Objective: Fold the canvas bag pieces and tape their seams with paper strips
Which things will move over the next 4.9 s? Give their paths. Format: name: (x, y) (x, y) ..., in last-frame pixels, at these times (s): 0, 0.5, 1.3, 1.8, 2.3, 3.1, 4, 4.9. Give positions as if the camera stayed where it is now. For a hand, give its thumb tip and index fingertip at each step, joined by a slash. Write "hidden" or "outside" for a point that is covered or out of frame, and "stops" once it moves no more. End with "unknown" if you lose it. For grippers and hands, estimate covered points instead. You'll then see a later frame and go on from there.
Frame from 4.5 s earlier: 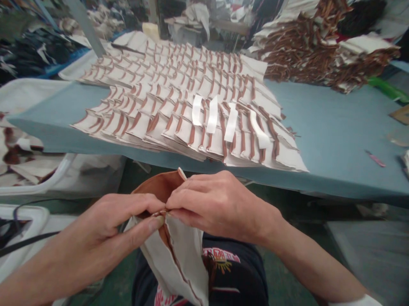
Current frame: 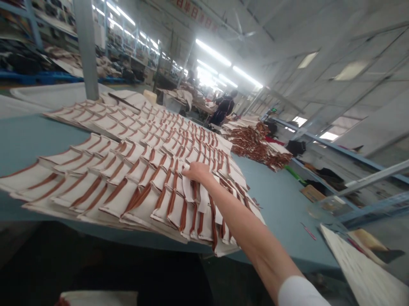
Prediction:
white paper strip: (187, 183) (190, 182) outside outside outside outside outside outside
right hand: (183, 172)/(188, 167) (184, 166)/(185, 171) outside outside outside outside outside outside

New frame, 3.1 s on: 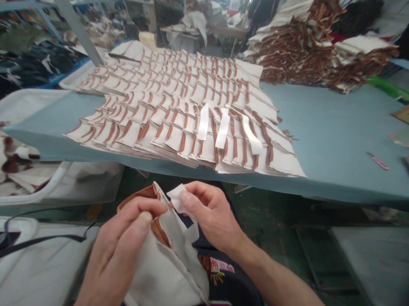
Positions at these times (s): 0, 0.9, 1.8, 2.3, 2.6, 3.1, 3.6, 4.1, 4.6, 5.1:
cream canvas bag piece with brown lining: (165, 259) (147, 269) (155, 241) (151, 242) (153, 244) (158, 241) (155, 241) (152, 227) (156, 233) (160, 241)
white paper strip: (184, 211) (171, 223) (157, 219) (154, 222) (156, 219) (160, 218) (168, 220) (159, 221) (159, 229) (167, 225)
left hand: (150, 210)/(158, 217) (140, 236)/(141, 248) (148, 217)/(160, 222) (148, 223)/(162, 223) (147, 218)/(163, 216) (153, 216)/(167, 213) (156, 219)/(165, 218) (143, 226)/(153, 230) (141, 230)/(152, 233) (151, 223)/(164, 234)
right hand: (172, 194)/(168, 203) (165, 217)/(171, 230) (153, 209)/(160, 217) (152, 214)/(161, 220) (155, 211)/(160, 218) (160, 210)/(162, 216) (159, 211)/(161, 216) (150, 222)/(161, 222) (144, 226)/(163, 226) (166, 200)/(176, 225)

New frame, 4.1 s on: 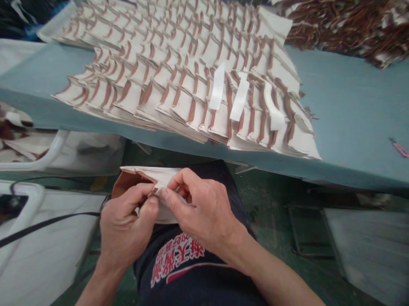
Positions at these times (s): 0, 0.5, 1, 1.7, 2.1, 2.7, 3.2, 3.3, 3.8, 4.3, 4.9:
cream canvas bag piece with brown lining: (160, 197) (164, 204) (169, 211) (166, 206) (167, 206) (174, 201) (174, 206) (172, 208) (173, 210) (175, 199) (177, 208)
white paper strip: (166, 192) (167, 200) (175, 196) (169, 195) (176, 198) (188, 202) (186, 202) (192, 207) (196, 205) (184, 192) (185, 203)
left hand: (150, 197)/(161, 201) (148, 200)/(160, 204) (158, 194)/(172, 205) (160, 183)/(159, 197) (160, 180)/(160, 193) (162, 176)/(161, 187) (155, 175)/(154, 190) (154, 177)/(154, 192) (160, 180)/(161, 191) (163, 188)/(165, 195) (173, 188)/(174, 202)
right hand: (158, 193)/(168, 194) (152, 196)/(171, 197) (174, 170)/(184, 197) (167, 202)/(174, 214) (165, 228)/(178, 210) (194, 206)/(171, 222) (202, 211)/(193, 233) (210, 217)/(199, 242) (218, 218)/(210, 244) (201, 197)/(204, 180) (182, 206)/(183, 197)

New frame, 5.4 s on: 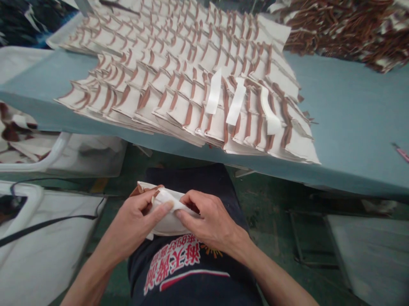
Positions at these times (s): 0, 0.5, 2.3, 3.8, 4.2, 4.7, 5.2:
cream canvas bag piece with brown lining: (167, 217) (167, 214) (176, 229) (172, 229) (166, 228) (168, 231) (173, 230)
white paper strip: (173, 202) (172, 206) (183, 211) (180, 234) (171, 232) (175, 234) (171, 240)
right hand: (177, 211)/(182, 214) (172, 212)/(181, 213) (142, 240)/(156, 203) (156, 213)/(191, 199) (170, 196)/(180, 200) (173, 200)/(185, 201) (172, 204)/(181, 206)

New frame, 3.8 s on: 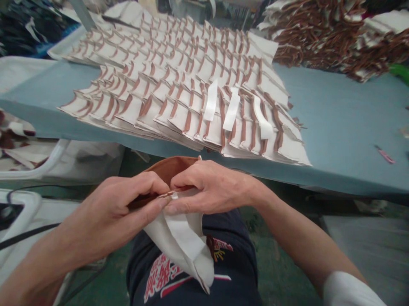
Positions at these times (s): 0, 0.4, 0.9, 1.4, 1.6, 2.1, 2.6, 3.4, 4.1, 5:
cream canvas bag piece with brown lining: (176, 228) (170, 228) (171, 231) (176, 229) (178, 229) (175, 230) (174, 236) (186, 234) (187, 223) (163, 233)
white paper strip: (183, 233) (174, 232) (178, 234) (174, 239) (170, 240) (167, 240) (163, 244) (179, 248) (197, 255) (147, 262)
left hand: (164, 197)/(164, 208) (158, 197)/(156, 208) (162, 198)/(162, 207) (152, 202)/(165, 205) (146, 210)/(168, 209) (152, 210)/(167, 199) (154, 206)/(157, 211) (184, 207)/(151, 224) (192, 224)/(167, 254) (116, 213)/(115, 231)
right hand: (160, 214)/(193, 199) (173, 198)/(183, 201) (175, 201)/(187, 202) (174, 206)/(184, 207) (172, 213)/(179, 214) (172, 207)/(176, 214) (176, 216)/(174, 222) (181, 210)/(186, 217) (178, 208)/(186, 208) (185, 218)/(191, 195)

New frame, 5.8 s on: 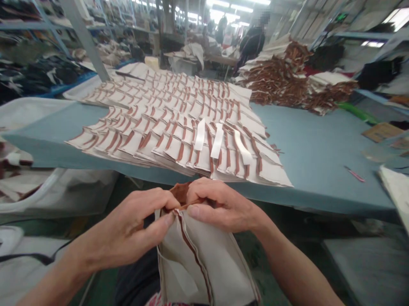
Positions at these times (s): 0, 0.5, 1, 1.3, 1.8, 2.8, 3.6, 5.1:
cream canvas bag piece with brown lining: (198, 253) (185, 247) (186, 254) (185, 258) (182, 258) (185, 259) (186, 255) (182, 265)
white paper strip: (179, 274) (174, 267) (174, 278) (172, 283) (170, 280) (173, 281) (175, 276) (164, 294)
left hand: (171, 209)/(174, 224) (171, 214)/(174, 231) (176, 217)/(169, 242) (169, 223)/(170, 246) (170, 223)/(170, 240) (170, 228)/(171, 242) (173, 219)/(169, 240) (169, 217)/(162, 240)
right hand: (182, 214)/(200, 216) (183, 220)/(185, 219) (178, 223)/(188, 224) (178, 227)/(186, 227) (179, 221)/(185, 226) (174, 227)/(180, 225) (180, 217)/(185, 224) (180, 226)/(181, 224)

